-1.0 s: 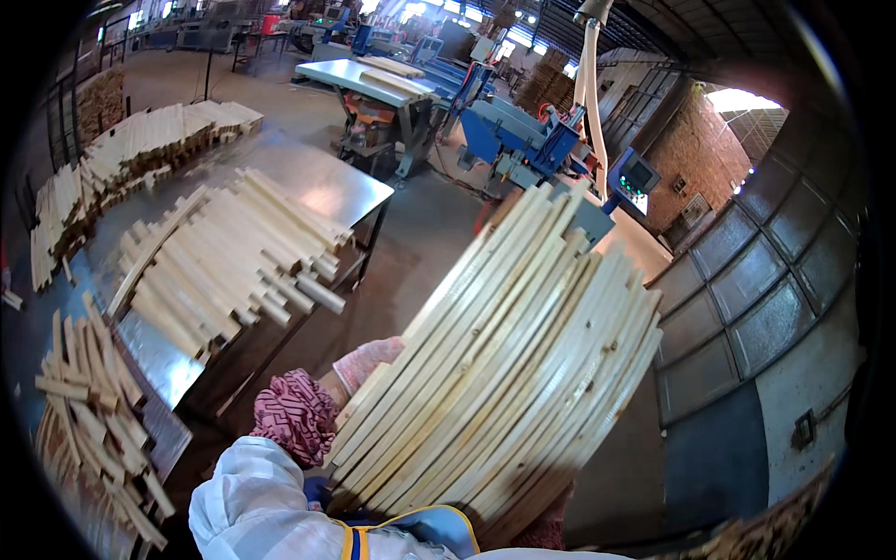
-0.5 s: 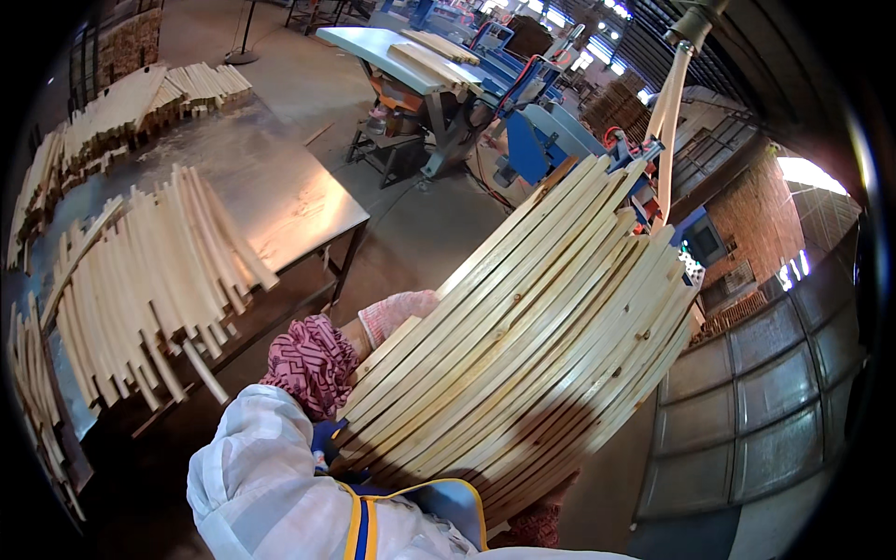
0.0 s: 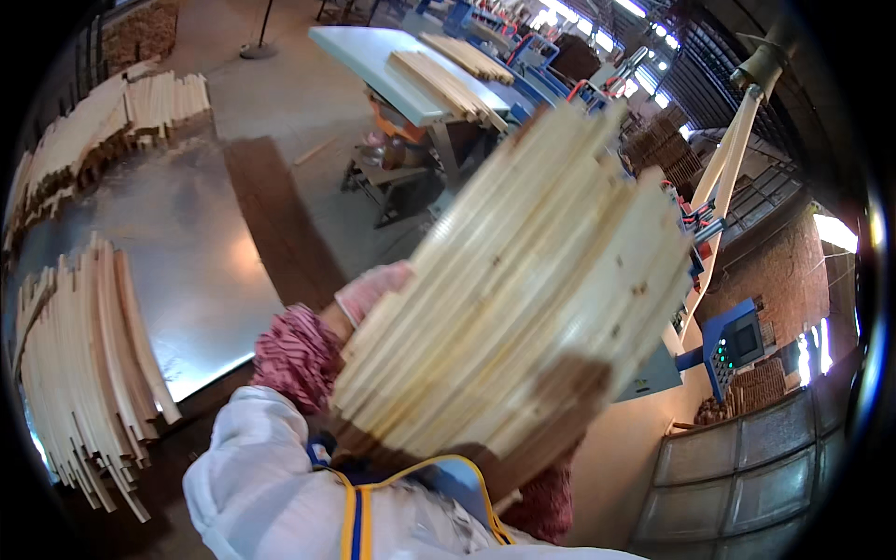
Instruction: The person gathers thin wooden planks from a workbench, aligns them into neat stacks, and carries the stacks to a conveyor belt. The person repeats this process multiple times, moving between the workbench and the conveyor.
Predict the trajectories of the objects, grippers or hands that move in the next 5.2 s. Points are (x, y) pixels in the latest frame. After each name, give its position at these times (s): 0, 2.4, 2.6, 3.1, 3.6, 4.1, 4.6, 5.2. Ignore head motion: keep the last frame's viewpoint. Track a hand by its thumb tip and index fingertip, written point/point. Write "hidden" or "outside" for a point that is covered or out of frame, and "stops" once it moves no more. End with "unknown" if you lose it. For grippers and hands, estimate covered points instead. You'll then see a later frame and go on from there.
large bundle of thin wooden planks: (511, 294) (362, 36) (359, 29) (359, 23) (361, 8) (366, 17) (370, 36) (394, 20)
left hand: (423, 288)/(438, 291) (329, 35)/(315, 48) (348, 55)/(334, 66) (317, 18)/(328, 28) (309, 3)/(314, 8) (326, 10)/(332, 15) (362, 18)/(367, 23) (388, 23)/(391, 29)
right hand: (574, 412)/(555, 397) (420, 60)/(417, 59) (416, 42)/(424, 53) (405, 36)/(413, 43) (350, 58)/(351, 68) (317, 40)/(317, 45) (321, 41)/(320, 49) (382, 18)/(383, 19)

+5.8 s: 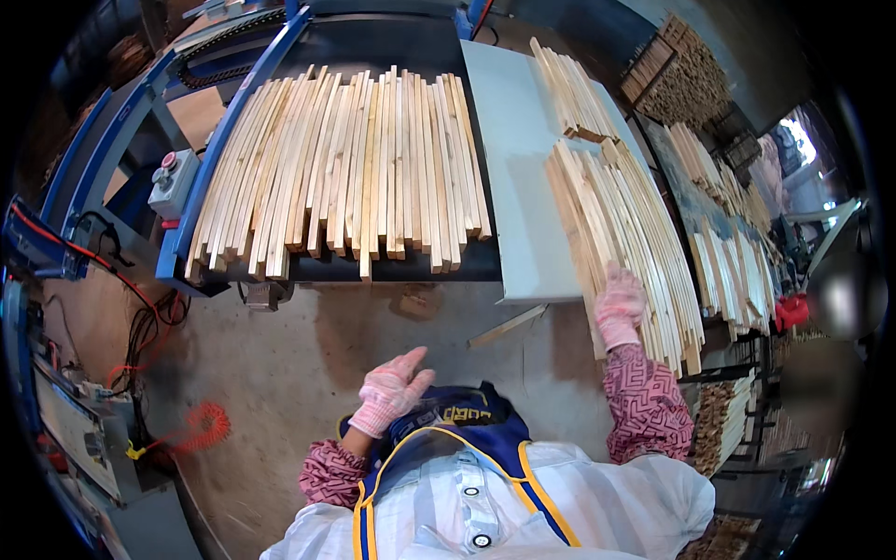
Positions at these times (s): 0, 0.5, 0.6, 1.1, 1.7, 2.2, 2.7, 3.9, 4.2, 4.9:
large bundle of thin wooden planks: (630, 245) (630, 245) (630, 245) (630, 245) (630, 245) (630, 245) (630, 245) (592, 305) (599, 303) (587, 314)
single thin wooden plank: (571, 238) (564, 189) (527, 179) (511, 188) (562, 237) (568, 293) (568, 293) hidden hidden hidden
left hand: (430, 376)/(420, 350) (421, 342)/(416, 315) (430, 340)/(431, 310) (350, 330)/(355, 300) (182, 177)/(173, 159) (345, 311)/(339, 283) (570, 365)/(545, 326) (530, 360)/(493, 317) (539, 360)/(498, 317) (531, 369)/(496, 320)
right hand: (608, 292)/(617, 265) (568, 243)/(579, 230) (517, 209)/(534, 201) (521, 217)/(529, 222) (564, 275)/(575, 280) (593, 336)/(615, 320) (695, 302)/(699, 296) (651, 327)/(650, 309) (656, 324)/(653, 310) (656, 335)/(647, 323)

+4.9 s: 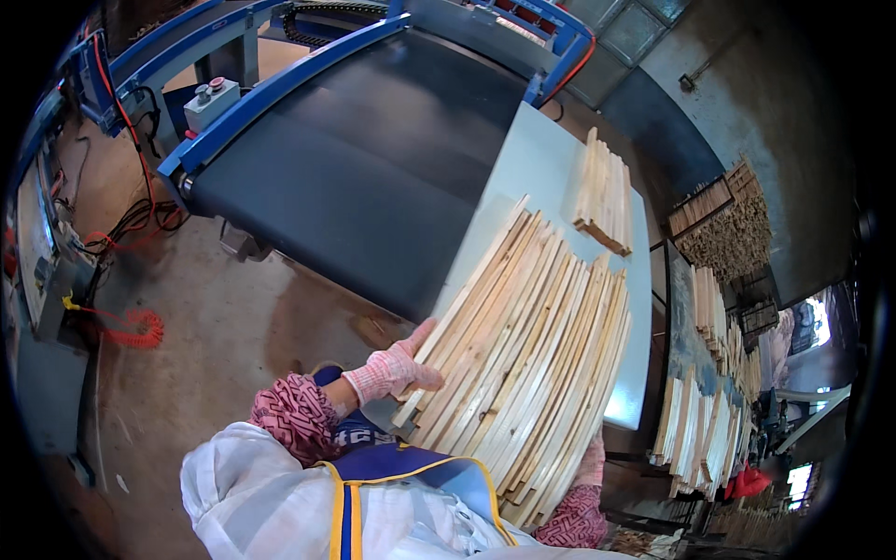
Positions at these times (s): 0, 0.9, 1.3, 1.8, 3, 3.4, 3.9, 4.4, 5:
large bundle of thin wooden planks: (525, 357) (321, 212) (317, 207) (304, 217) (319, 225) (304, 218) (294, 215) (285, 190) (321, 200)
left hand: (441, 382)/(430, 323) (208, 180)/(210, 168) (226, 178)/(229, 155) (218, 198)/(224, 189) (235, 245)/(239, 234) (224, 234)/(235, 216) (226, 238)/(225, 188) (232, 301)/(260, 244) (346, 250)/(307, 244)
right hand: (596, 420)/(592, 408) (370, 230)/(402, 227) (350, 208)/(401, 192) (335, 212)/(382, 205) (378, 250)/(407, 222) (371, 239)/(397, 208) (331, 227)/(379, 220) (328, 210)/(378, 204) (388, 239)/(428, 215)

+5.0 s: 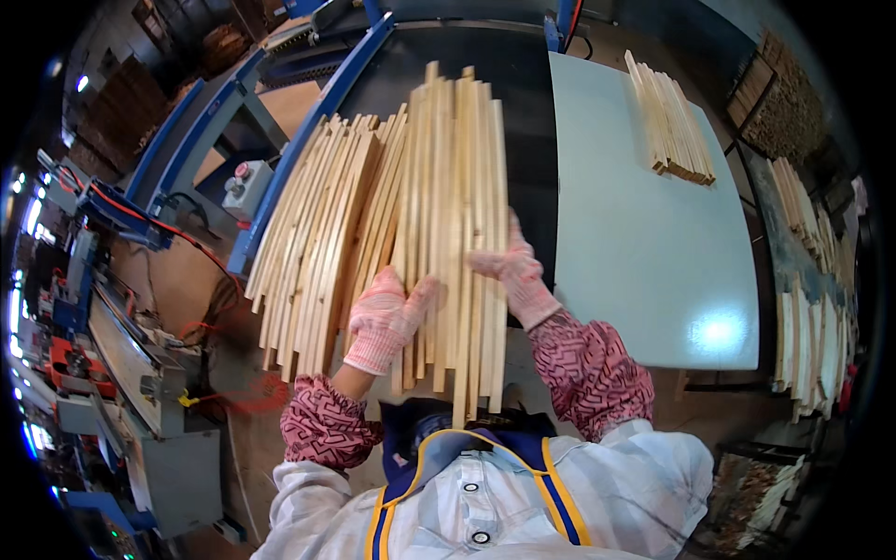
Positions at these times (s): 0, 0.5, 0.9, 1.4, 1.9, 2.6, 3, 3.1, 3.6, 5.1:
large bundle of thin wooden planks: (392, 238) (411, 230) stops
small bunch of thin wooden planks: (333, 245) (333, 245) (315, 261) (351, 269) (522, 275) (627, 269) (627, 269) (627, 269) (614, 267) (616, 265)
left hand: (435, 283)/(395, 285) (453, 259)/(427, 273) (287, 264)/(272, 263) (337, 254)/(312, 266) (499, 270)/(448, 274) (541, 293)/(533, 250) (458, 294)/(449, 257) (377, 285)/(366, 257) (250, 192)/(237, 177) (584, 315)/(561, 275)
right hand: (471, 256)/(501, 213) (521, 228)/(550, 218) (340, 264)/(375, 257) (361, 269)/(396, 279) (531, 274)/(539, 282) (662, 281)/(662, 280) (543, 242)/(557, 243) (542, 246)/(560, 247) (631, 274)/(648, 256) (607, 305)/(626, 289)

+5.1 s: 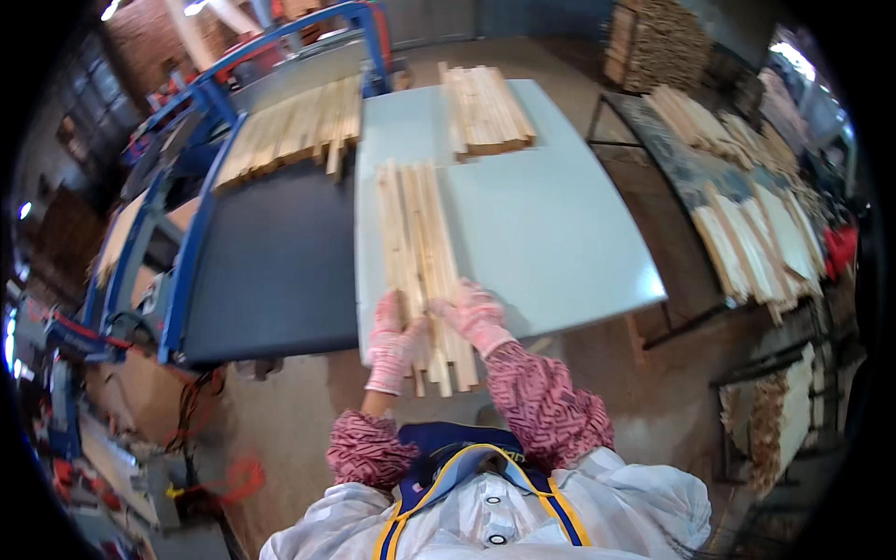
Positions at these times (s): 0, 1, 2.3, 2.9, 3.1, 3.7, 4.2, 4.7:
small bunch of thin wooden planks: (420, 266) (479, 270) stops
medium bundle of thin wooden planks: hidden (826, 394) (832, 382) (837, 380) (833, 378) (814, 395) (818, 385) (769, 381)
left hand: (426, 321)/(397, 293) (724, 413)/(739, 396) (777, 381)/(769, 370) (786, 376)/(781, 370) (788, 374)/(782, 368) (786, 407)/(777, 409) (792, 382)/(781, 370) (656, 359)/(649, 350)
right hand: (441, 304)/(469, 283) (696, 457)/(694, 454) (783, 410)/(777, 424) (789, 424)/(789, 428) (792, 416)/(794, 422) (774, 462)/(771, 465) (794, 417)/(801, 401) (726, 355)/(717, 320)

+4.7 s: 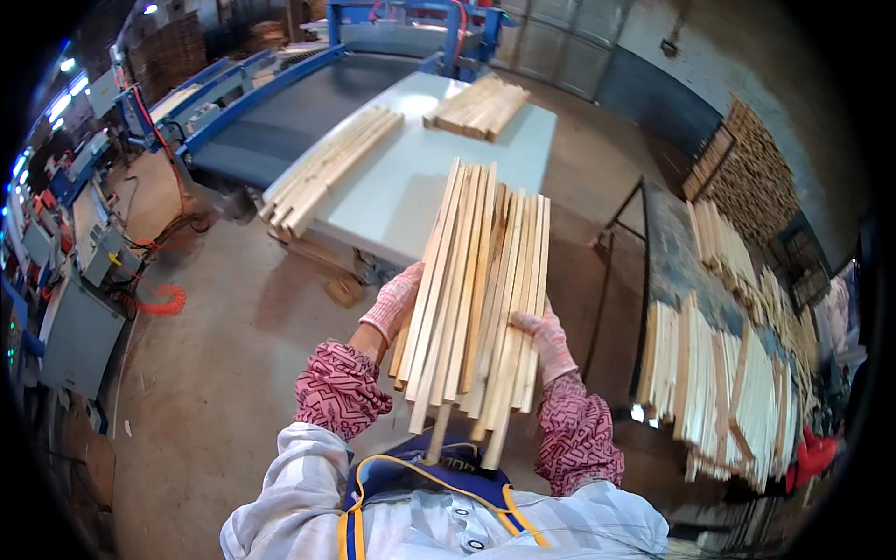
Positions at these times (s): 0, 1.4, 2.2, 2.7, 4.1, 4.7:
medium bundle of thin wooden planks: (473, 301) (357, 189) (395, 223) (384, 211) (242, 141) (242, 141)
left hand: (428, 272)/(437, 271) (374, 198)/(364, 201) (311, 203)/(299, 164) (312, 223)/(301, 188) (386, 149)/(385, 113) (447, 134)/(447, 103)
right hand: (514, 324)/(535, 294) (380, 196)/(407, 194) (452, 246)/(480, 254) (450, 252)/(479, 257) (431, 165)/(477, 154) (468, 140)/(495, 125)

